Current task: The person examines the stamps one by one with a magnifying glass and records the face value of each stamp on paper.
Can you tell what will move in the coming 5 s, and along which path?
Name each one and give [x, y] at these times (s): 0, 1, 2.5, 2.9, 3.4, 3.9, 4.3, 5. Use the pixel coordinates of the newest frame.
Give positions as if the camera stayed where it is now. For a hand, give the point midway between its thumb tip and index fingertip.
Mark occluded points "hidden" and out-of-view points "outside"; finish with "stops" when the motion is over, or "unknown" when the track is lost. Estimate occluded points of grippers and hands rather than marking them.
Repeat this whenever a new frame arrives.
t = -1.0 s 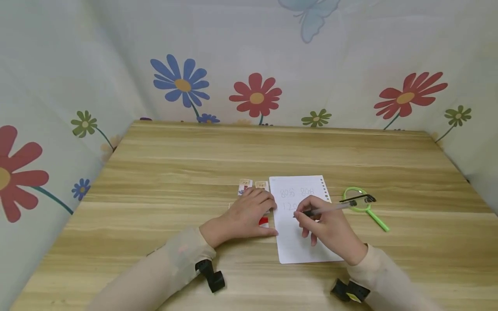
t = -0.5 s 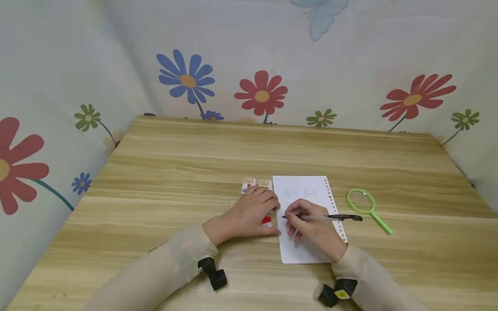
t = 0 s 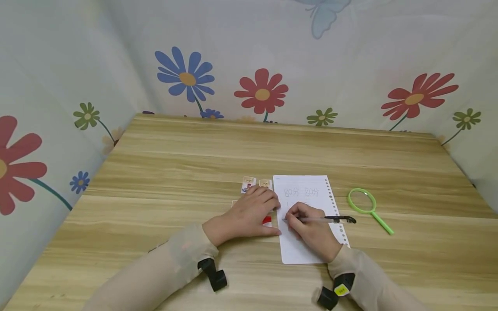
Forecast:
black and clear pen: [321, 219] [323, 215] [329, 213] [331, 214] [334, 217] stops
right hand: [280, 215] [285, 216] [294, 213] [293, 211] [295, 213] [297, 214] [302, 214] [298, 216]

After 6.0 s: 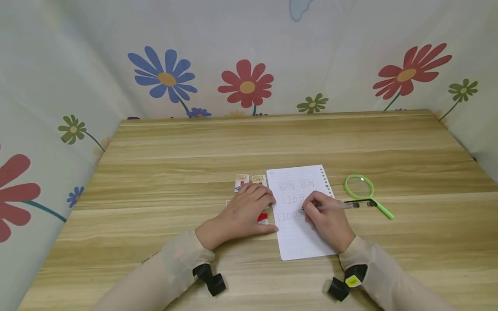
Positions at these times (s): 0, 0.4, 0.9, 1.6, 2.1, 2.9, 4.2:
black and clear pen: [338, 206] [334, 207] [342, 201] [347, 196] [353, 195] [353, 208] [361, 205]
right hand: [299, 205] [295, 206] [299, 200] [304, 192] [312, 190] [329, 188] [348, 174]

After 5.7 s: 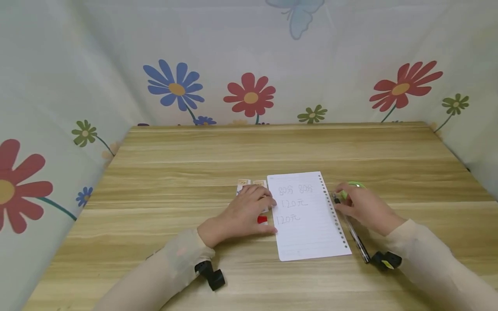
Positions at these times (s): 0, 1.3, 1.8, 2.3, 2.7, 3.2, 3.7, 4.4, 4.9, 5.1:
black and clear pen: [352, 230] [344, 223] stops
green magnifying glass: [357, 186] [364, 200] [363, 200] [362, 199] [358, 187] [326, 181] [277, 192] [244, 214] [240, 214] [239, 214]
left hand: [270, 216] [238, 209] [231, 210] [229, 212] stops
right hand: [328, 198] [364, 211] [366, 215] [368, 213] [366, 204] [338, 194] [294, 200] [264, 215] [260, 215] [260, 216]

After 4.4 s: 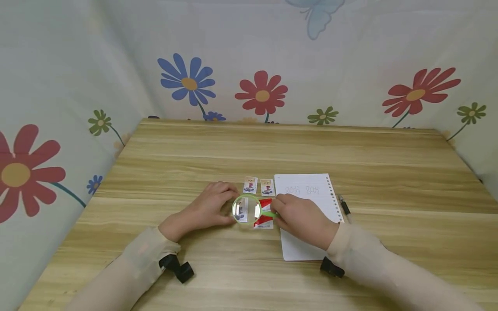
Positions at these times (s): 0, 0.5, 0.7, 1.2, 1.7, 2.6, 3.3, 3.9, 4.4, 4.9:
green magnifying glass: [257, 212] [253, 210] [252, 210] [264, 208] [295, 199] [344, 185] [376, 193] [380, 203] [379, 205] [379, 207]
right hand: [271, 214] [267, 214] [267, 215] [274, 213] [293, 206] [330, 201] [361, 208] [372, 215] stops

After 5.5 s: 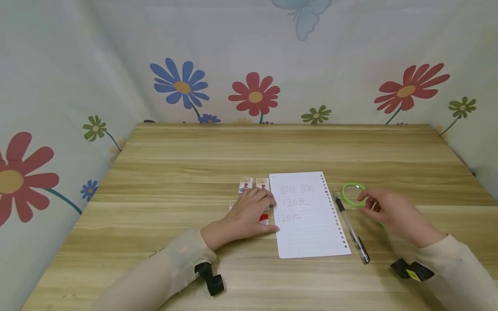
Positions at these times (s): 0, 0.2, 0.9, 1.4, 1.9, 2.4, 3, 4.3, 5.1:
black and clear pen: [352, 228] [352, 228] [352, 229] [351, 229] [353, 222] [345, 209] [336, 194] [352, 199] [345, 212]
right hand: [351, 206] [344, 208] [334, 211] [331, 210] [335, 204] [340, 196] [333, 198] [311, 203] [302, 210]

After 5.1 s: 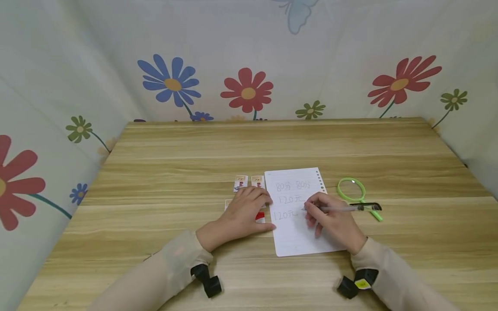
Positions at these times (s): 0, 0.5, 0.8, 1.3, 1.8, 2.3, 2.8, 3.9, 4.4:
black and clear pen: [342, 208] [341, 210] [340, 206] [342, 204] [349, 205] [348, 205] [356, 208] stops
right hand: [298, 208] [302, 206] [303, 209] [306, 208] [309, 203] [312, 208] [318, 205] stops

